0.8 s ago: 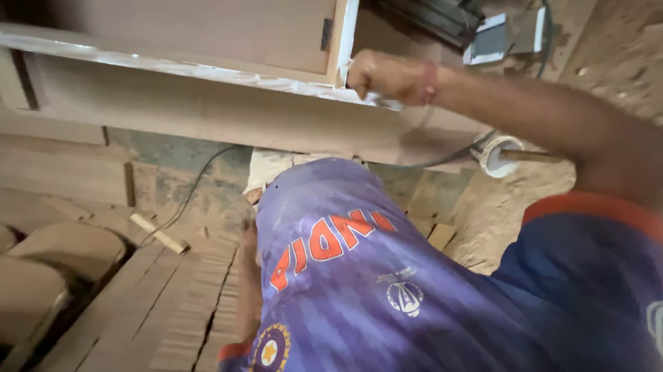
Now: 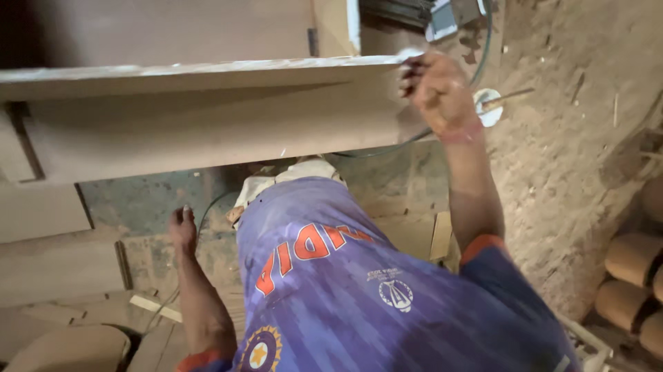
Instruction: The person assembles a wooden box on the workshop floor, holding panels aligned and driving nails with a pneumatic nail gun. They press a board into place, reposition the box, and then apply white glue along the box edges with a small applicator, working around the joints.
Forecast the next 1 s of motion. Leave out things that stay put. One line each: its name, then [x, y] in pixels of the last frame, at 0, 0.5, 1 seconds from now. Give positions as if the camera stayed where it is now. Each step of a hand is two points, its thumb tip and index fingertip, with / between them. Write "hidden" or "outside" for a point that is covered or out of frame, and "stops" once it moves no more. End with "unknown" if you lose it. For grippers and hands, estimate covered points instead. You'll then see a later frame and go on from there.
left hand: [189, 199]/[190, 200] [206, 243]/[210, 246] [192, 232]/[198, 235]
right hand: [426, 91]/[415, 72] [339, 105]/[361, 55] [309, 122]/[323, 65]

